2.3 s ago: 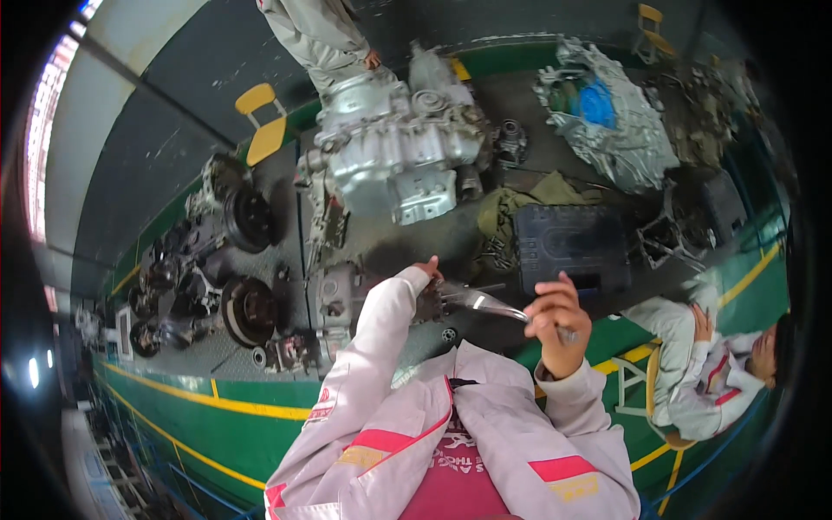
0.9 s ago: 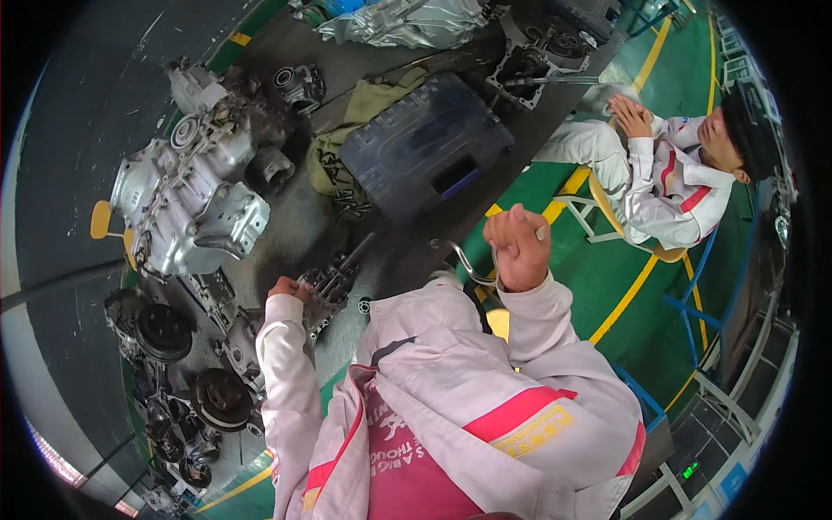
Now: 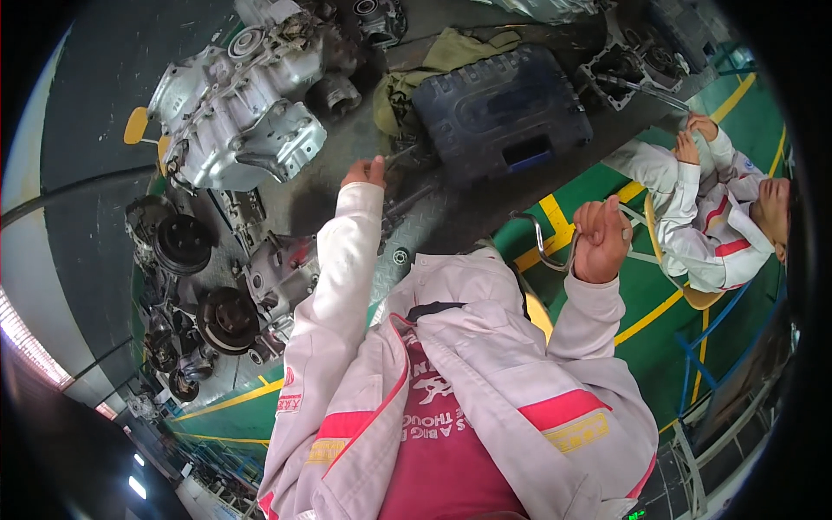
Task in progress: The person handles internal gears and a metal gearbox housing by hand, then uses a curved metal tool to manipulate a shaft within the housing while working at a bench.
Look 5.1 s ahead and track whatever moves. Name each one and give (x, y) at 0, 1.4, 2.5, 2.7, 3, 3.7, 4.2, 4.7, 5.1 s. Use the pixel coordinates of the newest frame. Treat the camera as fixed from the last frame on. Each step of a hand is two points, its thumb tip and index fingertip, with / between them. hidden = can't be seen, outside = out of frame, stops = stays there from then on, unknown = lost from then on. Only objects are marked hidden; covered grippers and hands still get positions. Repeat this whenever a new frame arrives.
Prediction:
curved metal speed wrench: (553, 264) (355, 359) (347, 371) (330, 375) (371, 341) (357, 370) (355, 262) (323, 297) (383, 278)
left hand: (378, 162)/(365, 168) (398, 254)/(379, 236) (393, 253)/(375, 235) (389, 250)/(371, 233) (368, 244)/(358, 228) (399, 295)/(400, 289) (392, 306)/(391, 300) (332, 348)/(325, 335) (309, 305)/(278, 303)
right hand: (618, 201)/(604, 238) (383, 357)/(385, 364) (388, 382)/(383, 370) (359, 365)/(363, 359) (356, 273)/(359, 291) (409, 373)/(396, 352) (382, 206)/(386, 213) (265, 246)/(295, 245) (427, 197)/(419, 221)

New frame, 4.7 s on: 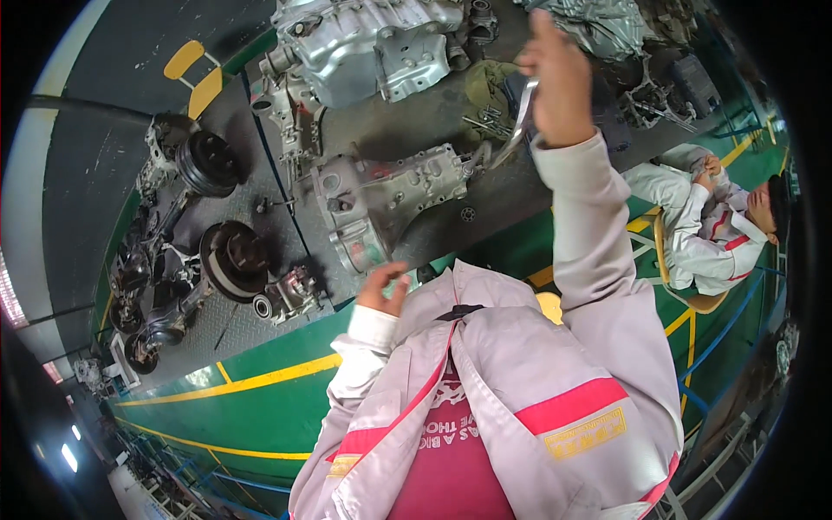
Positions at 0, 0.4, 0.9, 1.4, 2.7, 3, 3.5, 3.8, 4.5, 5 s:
curved metal speed wrench: (523, 120) (538, 152) (533, 188) (531, 132) (511, 200) (502, 131) (509, 198) (528, 184) (522, 169) (490, 133)
left hand: (402, 281)/(394, 267) (368, 241)/(324, 238) (373, 244)/(325, 235) (373, 245)/(323, 234) (377, 249)/(325, 237) stops
right hand: (527, 35)/(522, 61) (619, 63)/(604, 83) (622, 99)/(600, 132) (601, 85)/(591, 95) (562, 136)/(566, 151) (552, 130)/(562, 143) (559, 127)/(571, 140) (550, 114)/(560, 135) (524, 115)/(545, 131) (519, 129)/(537, 149)

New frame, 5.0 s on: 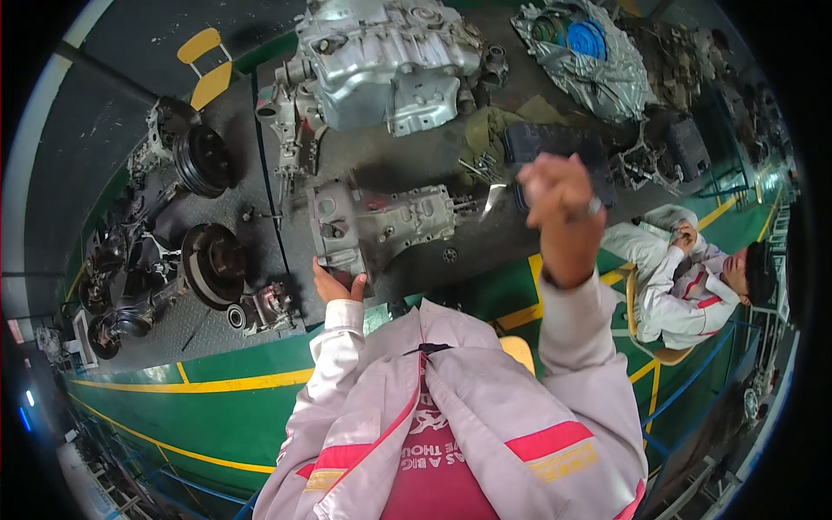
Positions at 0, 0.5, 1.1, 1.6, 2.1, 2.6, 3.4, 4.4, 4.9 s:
curved metal speed wrench: (501, 192) (505, 183) (502, 197) (540, 213) (540, 221) (532, 211) (561, 279) (557, 378) (566, 375)
left hand: (363, 281)/(314, 258) (365, 276)/(315, 256) (366, 277)/(316, 258) (362, 275)/(313, 256) (358, 273)/(311, 253) (398, 268)/(380, 240) (432, 227)/(424, 208) (481, 149)/(474, 147) (473, 172)/(464, 163)
right hand: (528, 193)/(540, 213) (540, 174)/(543, 184) (542, 153)/(542, 164) (561, 144)/(552, 149) (562, 159)/(559, 163) (571, 159)/(567, 176) (648, 233)/(625, 258) (621, 370)/(602, 384) (621, 355)/(603, 370)

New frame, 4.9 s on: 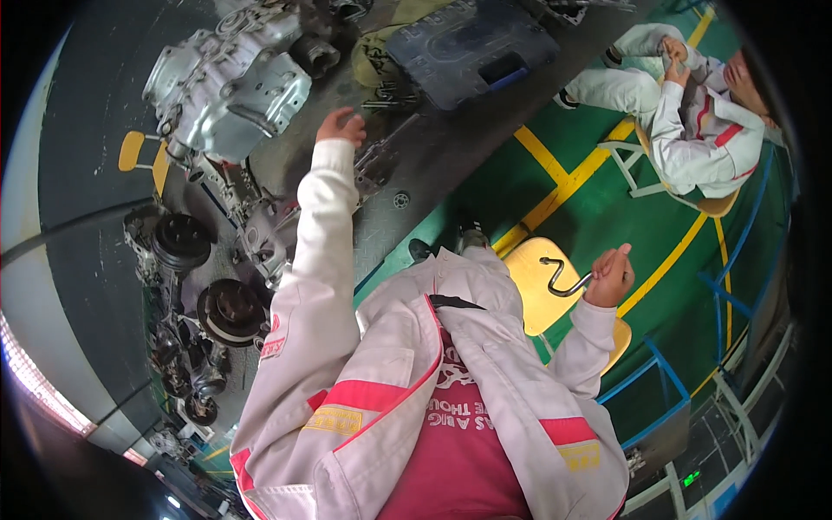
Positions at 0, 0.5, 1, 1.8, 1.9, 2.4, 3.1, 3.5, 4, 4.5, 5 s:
curved metal speed wrench: (562, 291) (418, 305) (300, 324) (274, 286) (271, 283) (251, 355) (265, 270) (270, 259) (302, 311) (286, 314) (298, 301)
long metal gearbox housing: (279, 234) (279, 234) (279, 234) (279, 234) (279, 234) (279, 234) (279, 234) (279, 234) (300, 235) (302, 233) (306, 229)
left hand: (359, 119)/(351, 114) (391, 284)/(393, 277) (351, 272)/(352, 264) (343, 280)/(346, 272) (343, 283)/(347, 274) (345, 283)/(348, 276) (340, 288)/(346, 280) (344, 285)/(350, 275) (298, 291)/(289, 285) (302, 288)/(299, 284) (300, 289)/(300, 287)
right hand: (629, 246)/(610, 272) (601, 224)/(545, 266) (270, 242)/(298, 283) (183, 266)/(210, 242) (184, 266)/(204, 246) (192, 339)/(227, 337) (211, 231)/(230, 231) (256, 215)/(292, 239) (260, 230)/(276, 243) (220, 236)/(259, 246) (213, 236)/(242, 245)

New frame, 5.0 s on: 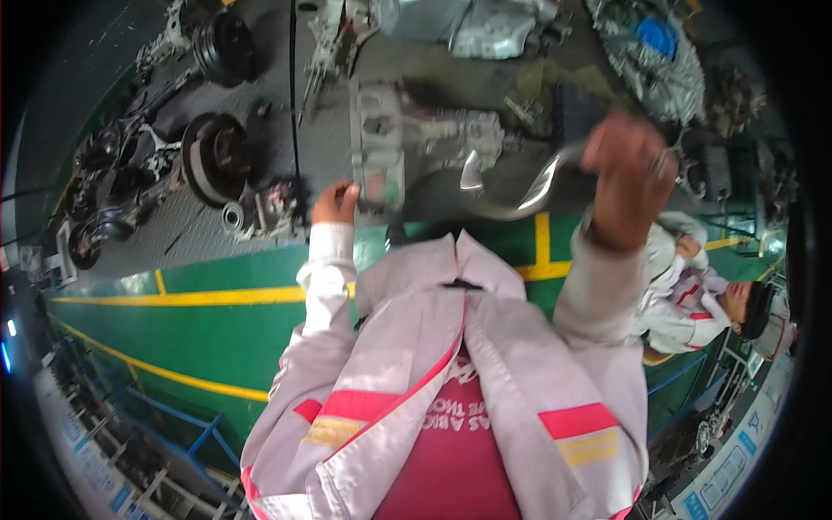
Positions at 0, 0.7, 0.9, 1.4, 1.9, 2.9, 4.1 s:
curved metal speed wrench: (514, 211) (505, 140) (525, 174) (468, 160) (517, 237) (517, 237) (552, 273)
long metal gearbox housing: (413, 143) (390, 152) (377, 143) (396, 140) (417, 148) stops
left hand: (355, 189)/(348, 187) (338, 208)/(346, 209) (338, 206)/(347, 206) (350, 204)/(360, 206) (441, 239)/(437, 241) (474, 181)/(467, 171) (491, 243)/(487, 237)
right hand: (617, 120)/(607, 147) (593, 181)/(591, 198) (617, 164)/(605, 187) (519, 148)/(519, 171) (551, 271)/(547, 274) (480, 329)/(490, 341) (478, 324)/(489, 333)

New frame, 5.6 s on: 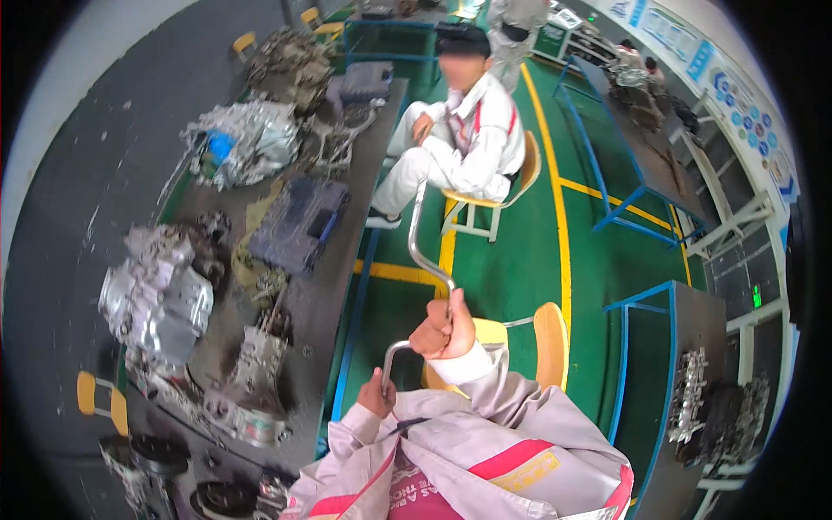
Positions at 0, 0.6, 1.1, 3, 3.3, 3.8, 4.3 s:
curved metal speed wrench: (435, 276) (450, 286) (326, 403) (215, 383) (225, 370) (215, 370) hidden
long metal gearbox housing: (254, 387) (254, 387) (254, 387) (246, 400) (244, 392) (243, 396) (261, 360)
left hand: (372, 368)/(387, 391) (369, 378)/(391, 394) (344, 414)/(347, 427) (264, 440)/(275, 444) (261, 436)/(271, 442) (254, 437)/(263, 437) (249, 442)/(261, 445)
right hand: (462, 290)/(450, 331) (470, 312)/(456, 349) (408, 295)/(388, 312) (163, 375)/(180, 384) (174, 294)/(184, 309) (140, 349)/(166, 354) (149, 348)/(171, 345)

